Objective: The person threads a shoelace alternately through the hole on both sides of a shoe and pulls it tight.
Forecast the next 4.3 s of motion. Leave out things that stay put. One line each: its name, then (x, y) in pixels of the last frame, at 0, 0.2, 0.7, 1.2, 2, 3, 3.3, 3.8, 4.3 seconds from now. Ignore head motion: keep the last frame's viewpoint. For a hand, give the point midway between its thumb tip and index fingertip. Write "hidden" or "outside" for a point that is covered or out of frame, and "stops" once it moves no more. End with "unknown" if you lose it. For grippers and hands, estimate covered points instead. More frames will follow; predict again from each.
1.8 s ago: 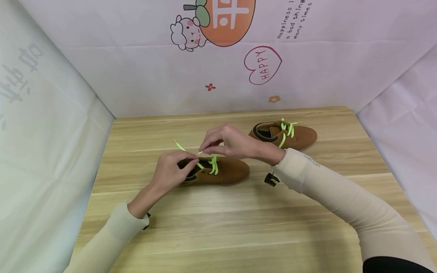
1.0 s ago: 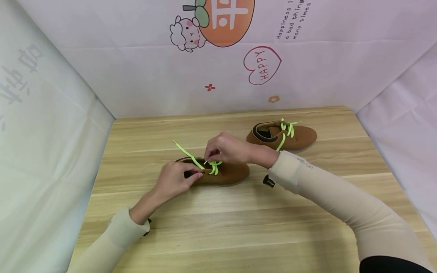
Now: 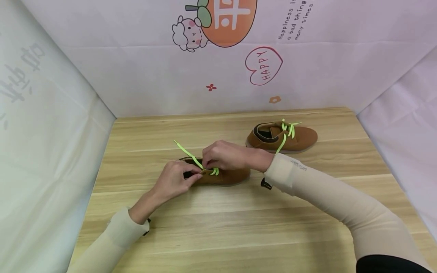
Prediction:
neon green shoelace: (209, 170) (210, 171) (210, 170) (200, 164) (195, 160) (207, 167) stops
right hand: (210, 170) (210, 171) (209, 168) (207, 175) (204, 175) (200, 202) (196, 207) (196, 207) (196, 192)

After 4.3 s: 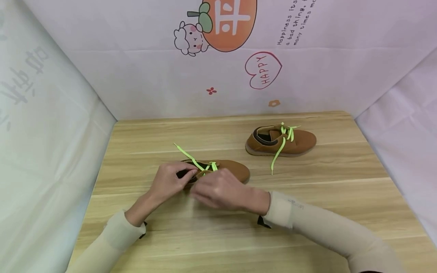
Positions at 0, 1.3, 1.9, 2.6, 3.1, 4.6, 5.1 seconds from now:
neon green shoelace: (204, 168) (207, 169) (205, 169) (203, 167) (205, 165) (212, 162) (213, 165)
left hand: (201, 171) (191, 161) (191, 162) (198, 161) (205, 163) (206, 159) (206, 159)
right hand: (196, 194) (190, 149) (194, 150) (184, 131) (184, 116) (207, 127) (216, 159)

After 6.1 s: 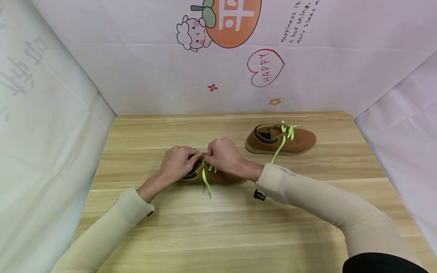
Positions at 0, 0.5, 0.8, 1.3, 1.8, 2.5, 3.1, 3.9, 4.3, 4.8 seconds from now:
right hand: (213, 159) (209, 156) (208, 159) (208, 160) (207, 159) (206, 145) (210, 124) (215, 126) (223, 121) (224, 121)

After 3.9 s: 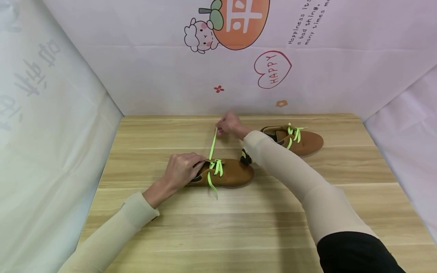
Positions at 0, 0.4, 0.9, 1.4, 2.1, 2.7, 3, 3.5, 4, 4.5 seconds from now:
right hand: (221, 127) (228, 122) (229, 122) (217, 130) (221, 145) (224, 163) (223, 163) (221, 162) (223, 158) (214, 182)

